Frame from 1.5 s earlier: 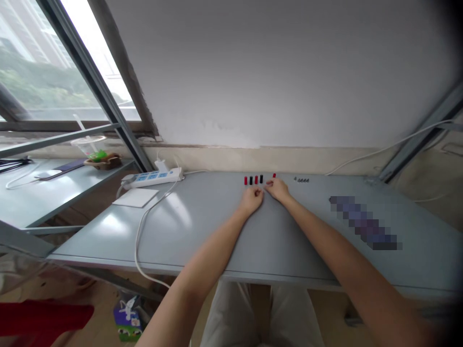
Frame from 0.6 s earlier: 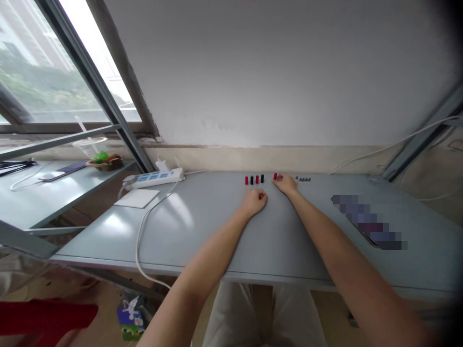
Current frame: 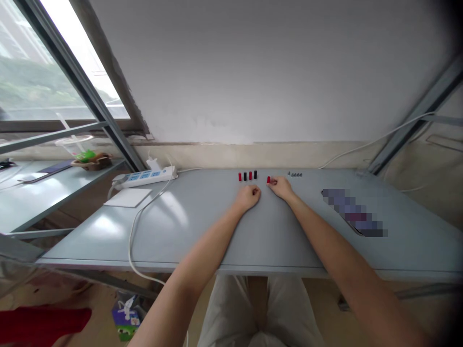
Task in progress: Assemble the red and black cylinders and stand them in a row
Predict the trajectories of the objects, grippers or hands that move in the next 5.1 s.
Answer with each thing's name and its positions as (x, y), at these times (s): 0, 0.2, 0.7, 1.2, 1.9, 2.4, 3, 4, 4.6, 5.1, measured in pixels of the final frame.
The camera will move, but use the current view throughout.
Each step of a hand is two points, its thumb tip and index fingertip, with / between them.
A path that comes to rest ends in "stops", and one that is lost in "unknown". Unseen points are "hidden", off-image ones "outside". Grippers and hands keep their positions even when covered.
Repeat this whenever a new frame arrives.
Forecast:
small red cylinder: (268, 179) (261, 183) (258, 186) (259, 183) (261, 186) (264, 175) stops
left hand: (259, 192)/(261, 194) (259, 190)/(260, 183) (253, 186)/(255, 183) (255, 184)/(255, 182) (260, 189)/(260, 186) (253, 187)/(255, 186) (257, 191)/(259, 194) stops

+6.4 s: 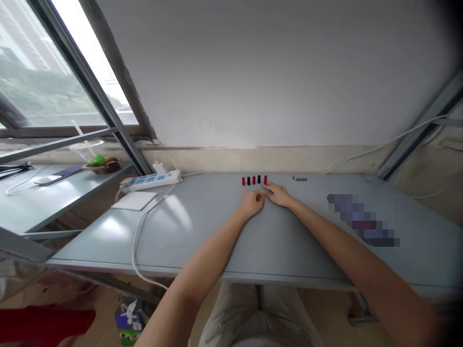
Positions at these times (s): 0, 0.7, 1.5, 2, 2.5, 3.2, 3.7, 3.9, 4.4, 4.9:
small red cylinder: (265, 179) (265, 186) (260, 189) (264, 193) (273, 185) (273, 177) stops
left hand: (263, 198)/(265, 201) (262, 189)/(261, 186) (257, 182)/(257, 190) (267, 190)/(264, 193) (266, 192)/(266, 197) (266, 196)/(266, 201) (267, 196)/(267, 201) (267, 196)/(266, 202) (262, 193)/(262, 198) (258, 189)/(259, 196)
right hand: (263, 192)/(261, 186) (268, 180)/(272, 185) (268, 195)/(265, 194) (264, 196)/(264, 196) (271, 189)/(273, 190) (271, 181)/(273, 182) (275, 182)/(274, 183) (275, 183)/(274, 184) (271, 188)/(271, 189) (258, 187)/(259, 184)

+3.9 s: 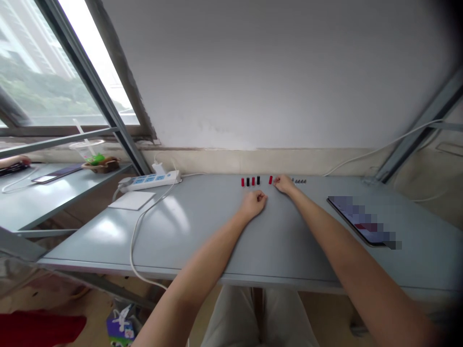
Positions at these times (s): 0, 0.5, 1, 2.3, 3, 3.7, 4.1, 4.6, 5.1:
small black cylinder: (258, 180) (258, 180) (258, 180) (265, 190) (263, 189) (260, 187) (269, 189) (271, 181) (271, 179)
left hand: (266, 197)/(266, 203) (261, 194)/(262, 199) (258, 190)/(258, 197) (264, 191)/(263, 189) (262, 187)/(260, 188) (258, 183)/(256, 185) (270, 192)/(269, 191) (272, 183)/(270, 182) (270, 186)/(268, 184)
right hand: (274, 184)/(273, 186) (270, 190)/(271, 191) (258, 188)/(258, 186) (268, 194)/(269, 192) (266, 191)/(268, 191) (275, 191)/(275, 189) stops

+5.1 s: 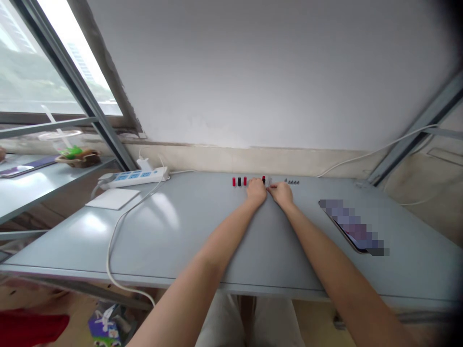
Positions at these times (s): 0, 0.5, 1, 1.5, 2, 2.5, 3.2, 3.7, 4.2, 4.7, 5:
small red cylinder: (245, 180) (245, 180) (245, 180) (245, 180) (238, 185) (237, 187) (240, 186) (247, 186) (248, 188) (248, 185) (255, 189)
small black cylinder: (239, 181) (239, 181) (239, 181) (239, 181) (239, 181) (239, 181) (235, 193) hidden hidden hidden (233, 191)
left hand: (262, 187)/(260, 185) (262, 188)/(260, 184) (248, 196)/(248, 198) (239, 194)/(240, 194) (239, 194)/(240, 193) (229, 181)/(226, 174) (237, 190)/(232, 183) (238, 187)/(236, 179) (245, 187)/(248, 187) (246, 185)/(247, 183) (258, 192)/(258, 190)
right hand: (268, 188)/(268, 188) (268, 188)/(268, 187) (268, 189)/(269, 188) (247, 193)/(248, 189) (243, 188)/(245, 185) (246, 188)/(242, 185) (248, 188)/(247, 188) (255, 188)/(253, 189) (259, 189)/(257, 190) (264, 194)/(264, 192) (276, 192)/(277, 192)

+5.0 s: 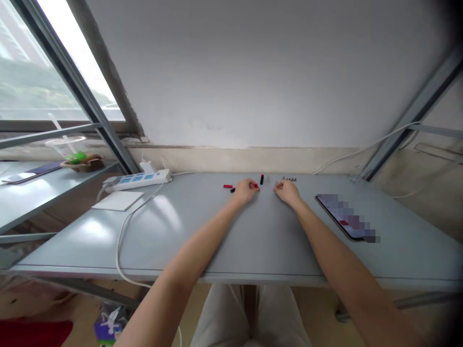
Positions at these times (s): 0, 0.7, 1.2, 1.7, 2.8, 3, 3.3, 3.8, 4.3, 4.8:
small black cylinder: (232, 190) (232, 190) (232, 190) (236, 188) (255, 188) (254, 188) (253, 187) (256, 189) stops
left hand: (258, 190)/(258, 188) (262, 187)/(260, 187) (260, 187)/(257, 185) (236, 189)/(233, 188) (250, 190)/(250, 189) (250, 190)/(249, 188) (249, 189)/(248, 188) (250, 188)/(249, 187) (252, 190)/(250, 193) (254, 191)/(253, 192)
right hand: (275, 189)/(276, 189) (268, 188)/(269, 189) (267, 189)/(268, 189) (269, 190)/(270, 189) (261, 186)/(261, 192) (261, 187)/(261, 191) (260, 189)/(260, 189) (268, 195)/(267, 193) (265, 195)/(265, 194) (271, 194)/(272, 193)

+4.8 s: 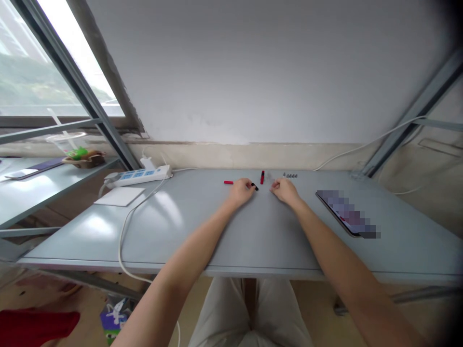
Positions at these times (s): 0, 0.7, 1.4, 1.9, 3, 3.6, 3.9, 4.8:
small red cylinder: (229, 182) (229, 182) (229, 182) (230, 184) (250, 186) (252, 186) (252, 185) (260, 185)
left hand: (254, 187)/(253, 188) (262, 187)/(261, 188) (248, 183)/(246, 179) (226, 188)/(231, 186) (248, 185)/(252, 186) (253, 186)/(253, 184) (253, 186)/(252, 184) (262, 188)/(260, 188)
right hand: (271, 190)/(272, 189) (269, 189)/(270, 190) (269, 188)/(270, 188) (269, 188)/(271, 188) (256, 184)/(257, 189) (256, 190)/(256, 188) (257, 191)/(258, 190) (270, 190)/(271, 190)

